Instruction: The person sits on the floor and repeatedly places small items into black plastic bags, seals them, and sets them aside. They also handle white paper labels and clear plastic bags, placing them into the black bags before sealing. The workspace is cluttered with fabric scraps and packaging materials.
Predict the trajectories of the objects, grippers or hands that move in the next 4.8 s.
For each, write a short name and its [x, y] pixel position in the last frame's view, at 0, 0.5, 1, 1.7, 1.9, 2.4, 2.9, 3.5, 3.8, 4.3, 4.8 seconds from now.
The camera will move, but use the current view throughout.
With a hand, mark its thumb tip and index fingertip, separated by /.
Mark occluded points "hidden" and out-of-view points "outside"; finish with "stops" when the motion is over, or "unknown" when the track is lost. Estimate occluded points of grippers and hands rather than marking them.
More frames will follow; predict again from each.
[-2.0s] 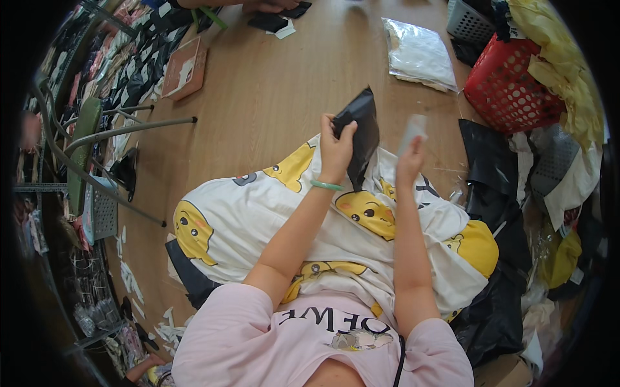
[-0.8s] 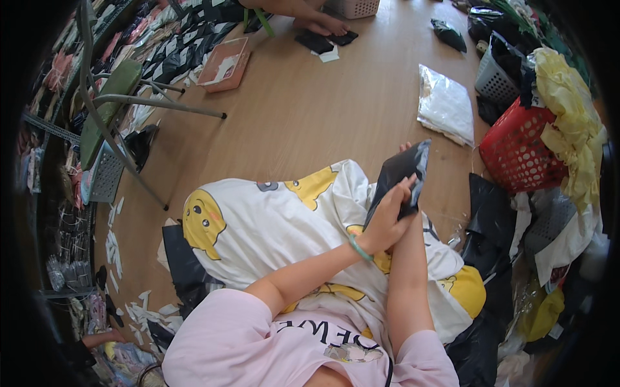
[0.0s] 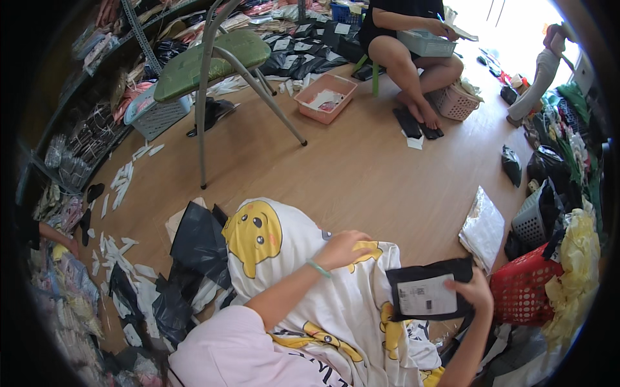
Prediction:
white garment in clear printed bag: [482, 230] [482, 230] [482, 230] [493, 237] [487, 241] [488, 253] [432, 266] [433, 267] [431, 265] [422, 260] [423, 254]
white square paper label: hidden hidden hidden [481, 237] [463, 231] [415, 216] [392, 236] stops
left hand: [372, 251]/[373, 241] [349, 226]/[351, 223] [367, 245]/[367, 244] [463, 236]/[459, 232] [468, 231]/[463, 225] [394, 216]/[389, 215] [364, 248]/[360, 243] [421, 258]/[419, 256] [424, 237]/[415, 239] [424, 264]/[435, 251] [421, 260]/[431, 248]
right hand: [445, 282]/[449, 270] [352, 74]/[364, 77] [450, 237]/[462, 227] [497, 263]/[492, 253] [485, 259]/[478, 249] [468, 269]/[473, 259] [395, 303]/[414, 281] [439, 302]/[446, 293] [446, 282]/[448, 279] [442, 269]/[443, 276] [439, 263]/[441, 272]

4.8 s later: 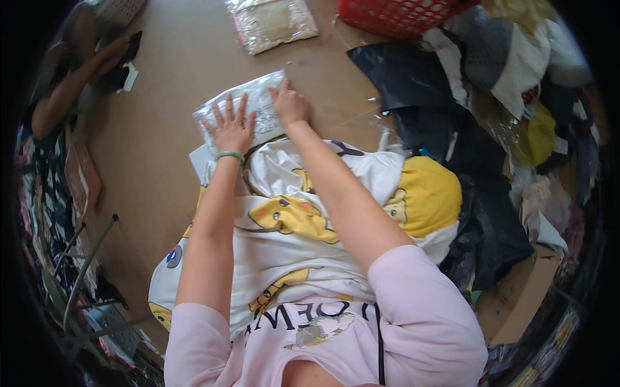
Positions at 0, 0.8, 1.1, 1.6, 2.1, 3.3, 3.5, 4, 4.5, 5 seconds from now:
white adhesive label: hidden hidden hidden hidden hidden [324, 188] [319, 192] [325, 208] [320, 210] [278, 195]
white printed paper slip: hidden hidden hidden hidden hidden [341, 162] [353, 155] [386, 143] [354, 175] [477, 176]
left hand: [251, 115]/[242, 96] [241, 164]/[228, 144] [243, 166]/[229, 148] [243, 170]/[231, 154] [245, 172]/[233, 156] [331, 191]/[328, 170] [322, 186]/[325, 179] [314, 200]/[323, 194] [316, 203]/[324, 203] [261, 190]/[267, 181]
right hand: [268, 89]/[284, 87] [437, 188]/[442, 189] [428, 172]/[438, 177] [440, 174]/[446, 175] [438, 174]/[451, 178] [343, 202]/[370, 158] [362, 184]/[380, 153] [400, 158]/[403, 152] [346, 186]/[348, 177] [480, 184]/[478, 186]

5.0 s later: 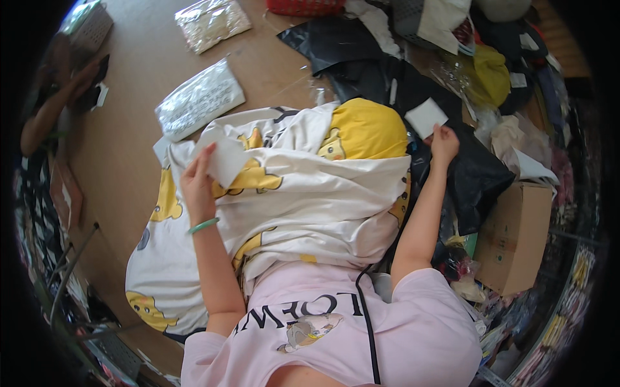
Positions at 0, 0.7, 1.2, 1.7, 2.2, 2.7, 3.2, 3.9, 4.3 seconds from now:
white adhesive label: [222, 158] [214, 159] [218, 165] [209, 182] [209, 178] [210, 181] stops
left hand: [205, 153]/[211, 147] [207, 158]/[205, 146] [216, 162]/[204, 167] [205, 177]/[195, 174] [197, 164]/[207, 170] [197, 167]/[208, 171] stops
right hand: [432, 125]/[431, 128] [454, 146]/[456, 149] [313, 106]/[308, 91] [211, 155]/[209, 155] [209, 167]/[205, 163] stops

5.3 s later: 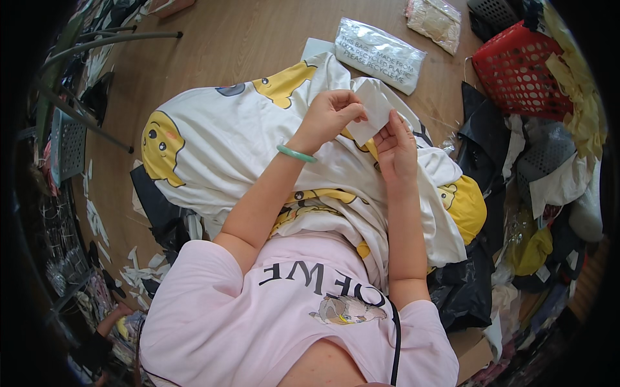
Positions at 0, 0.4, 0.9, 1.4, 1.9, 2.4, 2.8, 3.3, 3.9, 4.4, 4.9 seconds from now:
white garment in clear printed bag: [380, 55] [380, 55] [380, 55] [380, 55] [380, 55] [395, 54] [388, 67] [383, 72] [387, 65] [379, 60] [381, 57]
white adhesive label: [370, 117] [385, 109] [406, 103] [460, 120] [414, 112] [449, 104] [451, 74] [352, 74] hidden hidden hidden
left hand: [362, 107]/[364, 113] [346, 94]/[349, 99] [284, 72]/[289, 73] [191, 40]/[197, 38] [351, 37]/[327, 28] [361, 54]/[356, 52] [370, 111]/[358, 100] [367, 113]/[356, 107] [365, 40]/[360, 44] [379, 63]/[385, 46] [375, 59]/[382, 43]
right hand: [394, 114]/[389, 110] [411, 115]/[398, 107] [426, 118]/[417, 108] [453, 124]/[448, 113] [427, 101]/[421, 98] [460, 104]/[454, 102] [461, 70]/[461, 67] [351, 74]/[354, 71] [439, 74]/[408, 82] [398, 68]/[409, 57] [389, 62]/[399, 49]

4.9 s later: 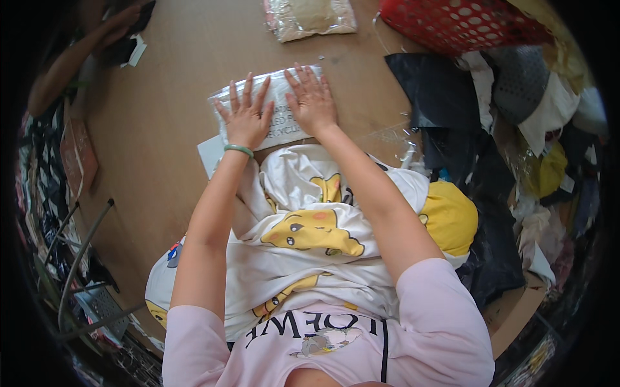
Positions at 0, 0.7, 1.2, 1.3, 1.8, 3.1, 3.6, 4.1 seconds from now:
black plastic mailer bag: [449, 153] [453, 151] [455, 133] [469, 132] [528, 153] [206, 187] [204, 198] [204, 190]
left hand: [271, 103]/[266, 80] [265, 189]/[253, 163] [261, 194]/[251, 173] [262, 193]/[254, 173] [281, 198]/[280, 174] [165, 174]/[152, 157] [230, 155]/[221, 164] [246, 152]/[222, 124]
right hand: [286, 96]/[288, 71] [465, 131]/[473, 130] [487, 139]/[486, 144] [504, 141]/[501, 144] [552, 138]/[545, 129] [251, 94]/[260, 94] [254, 117]/[264, 120] [270, 97]/[278, 60]

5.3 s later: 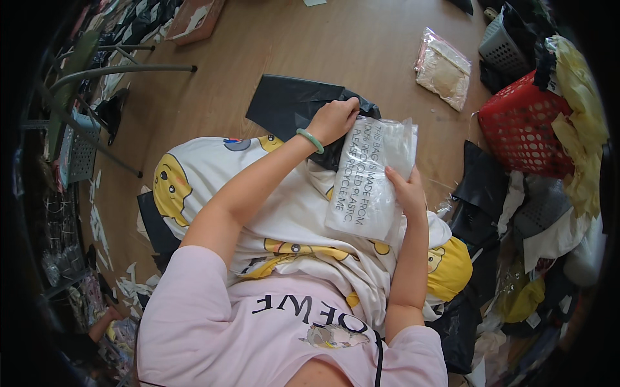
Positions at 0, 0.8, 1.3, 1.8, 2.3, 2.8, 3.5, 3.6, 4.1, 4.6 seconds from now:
white garment in clear printed bag: [373, 177] [361, 179] [356, 185] [353, 186] [362, 181] [362, 176] [365, 182] [367, 188] [363, 199] [354, 210]
black plastic mailer bag: [305, 112] [327, 108] [347, 106] [328, 107] [349, 110] [348, 117] [363, 120] [367, 130] [375, 141] [380, 175]
left hand: [356, 112]/[353, 109] [365, 110]/[361, 107] [368, 111]/[365, 107] [358, 103]/[350, 104] [331, 122]/[336, 110] [324, 141]/[327, 132] [338, 143]/[336, 147] [339, 157]/[335, 161] [334, 167]/[333, 159] [329, 175]/[331, 170]
right hand: [388, 170]/[392, 158] [370, 161]/[403, 136] [360, 167]/[392, 135] [359, 166]/[383, 136] [379, 151]/[384, 142] [388, 148]/[389, 147] [407, 151]/[402, 164] [413, 160]/[408, 165] [418, 179]/[421, 166] [399, 228]/[399, 219]

